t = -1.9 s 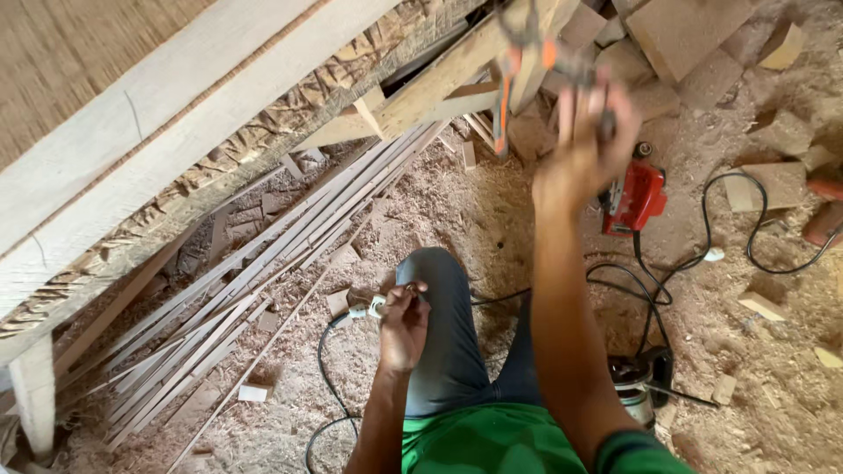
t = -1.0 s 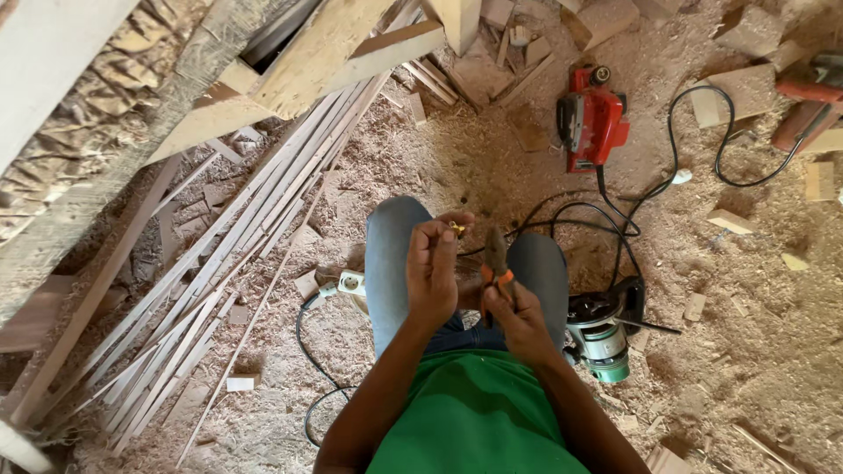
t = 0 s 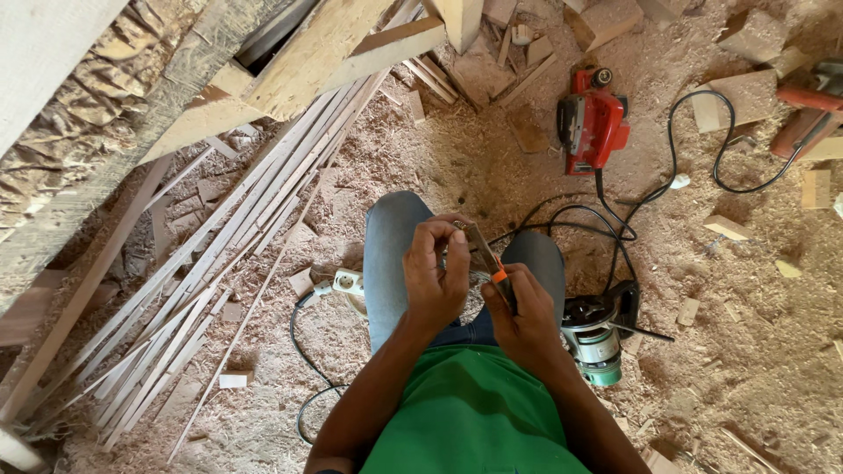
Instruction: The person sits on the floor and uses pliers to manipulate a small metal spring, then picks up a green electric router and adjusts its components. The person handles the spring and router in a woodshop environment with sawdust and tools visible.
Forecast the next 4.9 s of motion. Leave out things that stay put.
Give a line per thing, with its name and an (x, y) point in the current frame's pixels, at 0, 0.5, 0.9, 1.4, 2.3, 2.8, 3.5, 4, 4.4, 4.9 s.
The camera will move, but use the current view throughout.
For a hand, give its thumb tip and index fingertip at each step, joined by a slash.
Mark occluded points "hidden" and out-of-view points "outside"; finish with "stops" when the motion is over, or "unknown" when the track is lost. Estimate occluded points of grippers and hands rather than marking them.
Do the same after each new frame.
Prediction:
orange-handled pliers: (495, 270) (498, 269) (498, 270) (509, 250) (463, 254) (457, 253) (457, 240) (451, 266) (458, 267) (469, 226)
small metal spring with brass cap and carbon block: (458, 226) (464, 224) (464, 224) hidden hidden hidden (386, 230) (408, 231) (408, 234) (443, 260)
left hand: (459, 235)/(455, 236) (464, 234)/(463, 233) (465, 233)/(464, 232) (451, 233)/(447, 228) (401, 241)/(403, 238) (400, 237)/(404, 229) (375, 238)/(384, 237) (406, 245)/(404, 239) (407, 242)/(400, 235) (436, 267)/(435, 253)
right hand: (484, 287)/(495, 282) (488, 286)/(497, 281) (487, 287)/(494, 280) (497, 267)/(509, 265) (458, 274)/(461, 270) (452, 281)/(460, 267) (472, 254)/(450, 259) (454, 292)/(440, 275) (454, 290)/(441, 272) (456, 264)/(449, 254)

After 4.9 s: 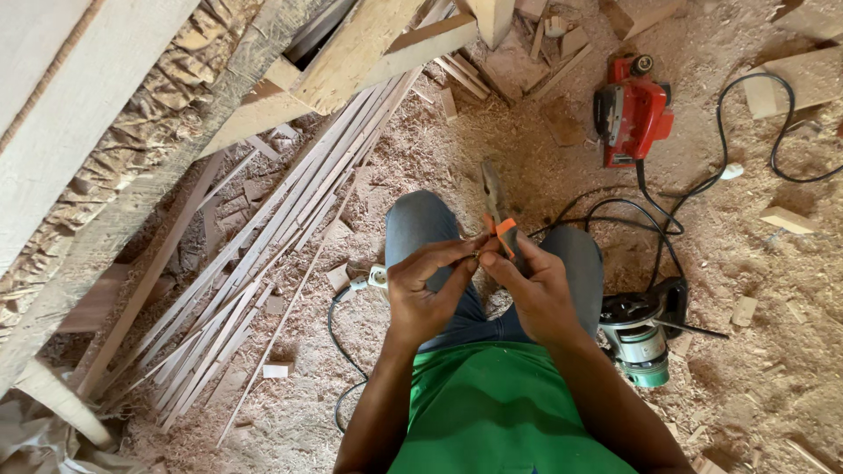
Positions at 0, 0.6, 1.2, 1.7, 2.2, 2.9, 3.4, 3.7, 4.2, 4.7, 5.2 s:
orange-handled pliers: (501, 220) (483, 232) (480, 228) (478, 228) (476, 228) (486, 223) (494, 292) stops
small metal spring with brass cap and carbon block: (476, 254) (473, 268) (472, 270) (472, 269) (471, 268) (454, 254) (446, 243) (452, 246) (454, 249) (454, 251) (456, 243)
left hand: (469, 261)/(467, 246) (464, 268)/(469, 267) (462, 268)/(465, 266) (466, 264)/(468, 262) (464, 259)/(464, 256) (449, 261)/(449, 242) (443, 255)/(435, 244) (447, 253)/(441, 249) (451, 252)/(447, 251) (446, 256)/(449, 246) (448, 254)/(445, 257)
right hand: (488, 257)/(481, 248) (485, 274)/(479, 260) (483, 272)/(481, 276) (487, 263)/(480, 268) (482, 267)/(477, 271) (485, 260)/(482, 255) (498, 320)/(481, 300) (495, 318)/(476, 308) (495, 318)/(490, 326) (494, 315)/(502, 327) (487, 310)/(503, 311)

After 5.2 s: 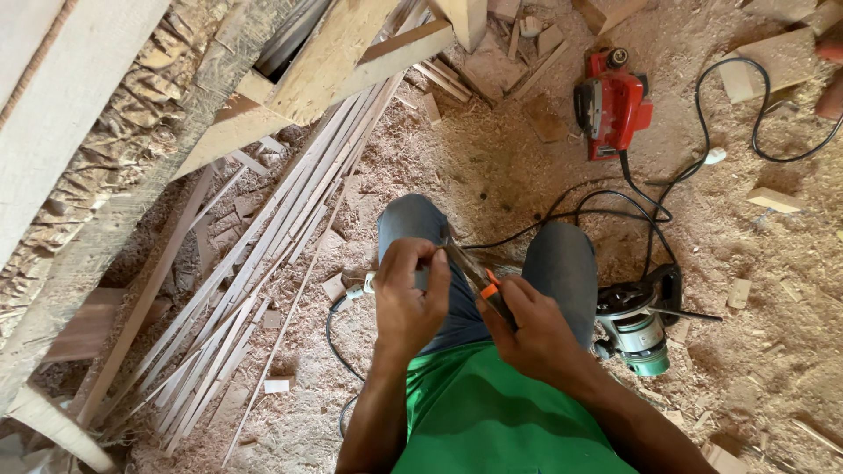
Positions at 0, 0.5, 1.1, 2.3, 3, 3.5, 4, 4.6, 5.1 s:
orange-handled pliers: (485, 286) (486, 291) (464, 293) (477, 289) (462, 292) (454, 295) (454, 287) (432, 296) (420, 283)
small metal spring with brass cap and carbon block: (445, 241) (444, 249) hidden (438, 242) (421, 254) (400, 252) (405, 244) (376, 260) (357, 242)
left hand: (438, 253)/(436, 256) (434, 251)/(444, 253) (388, 307)/(389, 305) (420, 256)/(427, 255) (413, 269)/(409, 267) (391, 269)/(397, 257) (397, 264)/(394, 250) (360, 279)/(369, 261) (364, 240)/(366, 238)
right hand: (481, 306)/(497, 306) (483, 317)/(494, 316) (474, 307)/(479, 296) (471, 320)/(471, 322) (465, 313)/(479, 307) (464, 326)/(473, 311) (462, 315)/(475, 306) (444, 324)/(457, 313) (434, 309)/(448, 299)

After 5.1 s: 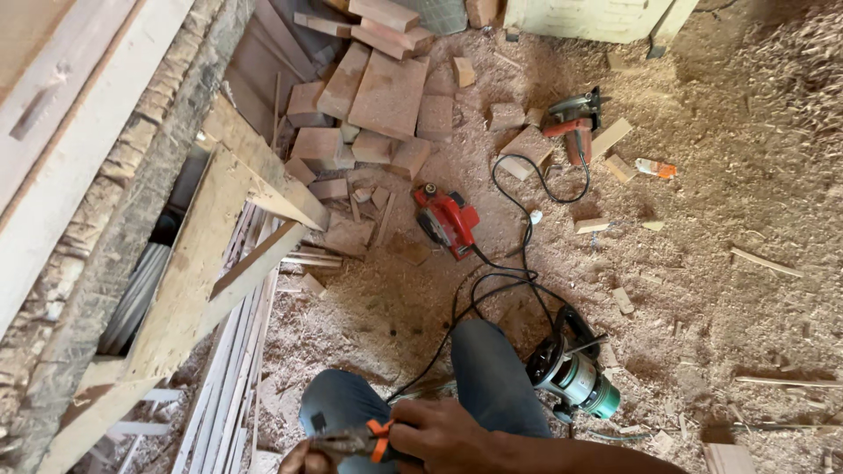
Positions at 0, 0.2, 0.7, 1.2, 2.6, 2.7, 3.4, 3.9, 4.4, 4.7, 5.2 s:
orange-handled pliers: (373, 441) (378, 448) (373, 419) (367, 433) (372, 442) (374, 444) (379, 433) (382, 422) (403, 416) (407, 413) (412, 417)
small metal spring with brass cap and carbon block: (317, 429) (328, 438) (313, 407) (317, 423) (310, 432) (321, 430) (335, 422) (342, 413) (354, 398) (355, 401) (344, 421)
left hand: (323, 423)/(325, 420) (323, 421)/(325, 419) (326, 414)/(328, 413) (327, 414)/(330, 414) (333, 421)/(336, 421) (333, 422)/(336, 422) (332, 421)/(334, 421) (322, 423)/(324, 417) (341, 404)/(351, 401) (343, 409)/(354, 402) (354, 424)/(347, 431)
right hand: (396, 458)/(404, 441) (401, 463)/(405, 444) (393, 442)/(401, 430) (396, 453)/(388, 432) (394, 449)/(401, 435) (399, 456)/(406, 445) (406, 456)/(400, 441) (408, 444)/(401, 433) (429, 448)/(411, 437) (430, 446)/(415, 437) (424, 448)/(419, 438)

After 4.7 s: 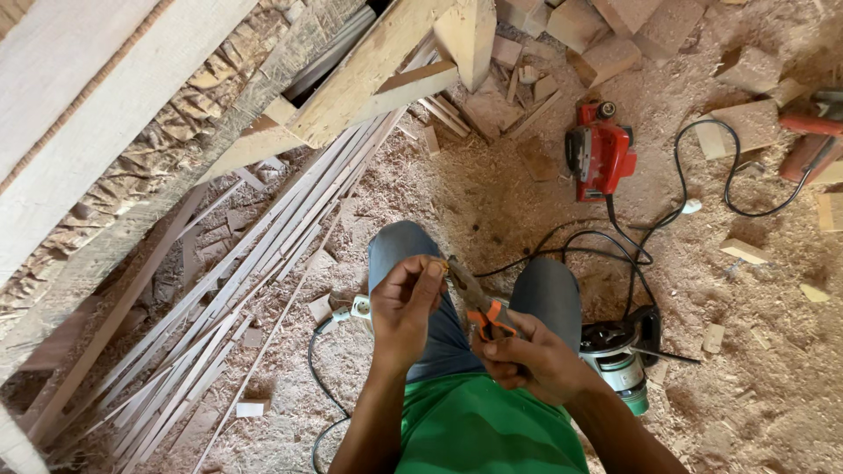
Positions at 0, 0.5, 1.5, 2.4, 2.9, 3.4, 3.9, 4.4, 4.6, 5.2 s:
orange-handled pliers: (482, 308) (485, 314) (473, 316) (472, 310) (480, 299) (481, 295) (477, 288) (473, 310) (483, 305) (481, 285)
left hand: (431, 269)/(441, 268) (448, 289)/(438, 291) (423, 271)/(430, 275) (421, 268)/(427, 275) (426, 263)/(429, 268) (430, 261)/(429, 265) (429, 262)/(425, 259) (429, 263)/(436, 262) (420, 262)/(429, 260) (420, 266)/(426, 263)
right hand: (490, 347)/(476, 331) (483, 345)/(482, 335) (476, 346)/(475, 334) (479, 333)/(488, 325) (482, 322)/(490, 317) (483, 318)/(490, 309) (482, 308)/(491, 307) (477, 336)/(471, 334) (478, 329)/(472, 324) (489, 305)/(477, 314)

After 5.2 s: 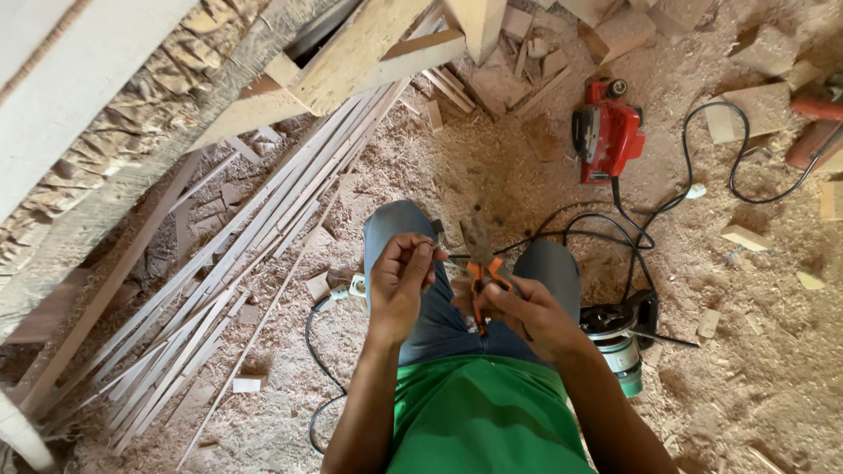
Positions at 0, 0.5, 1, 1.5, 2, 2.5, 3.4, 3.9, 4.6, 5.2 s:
orange-handled pliers: (483, 267) (490, 227) (492, 229) (481, 223) (494, 232) (546, 244) (556, 250) (544, 252) (530, 251) (494, 276)
small metal spring with brass cap and carbon block: (437, 238) (465, 238) (470, 253) (456, 253) (468, 248) hidden hidden hidden hidden (437, 242)
left hand: (423, 246)/(429, 243) (453, 259)/(457, 254) (460, 267)/(468, 266) (455, 262)/(461, 267) (468, 263)/(466, 264) (521, 387)/(509, 387) (546, 353)/(543, 342) (496, 215)/(496, 196) outside (449, 245)/(444, 238)
right hand: (490, 288)/(477, 297) (482, 261)/(470, 250) (485, 260)/(474, 244) (472, 253)/(467, 258) (486, 252)/(479, 260) (534, 245)/(538, 267) (539, 257)/(542, 262) (532, 259)/(537, 266) (517, 263)/(524, 272) (499, 303)/(479, 292)

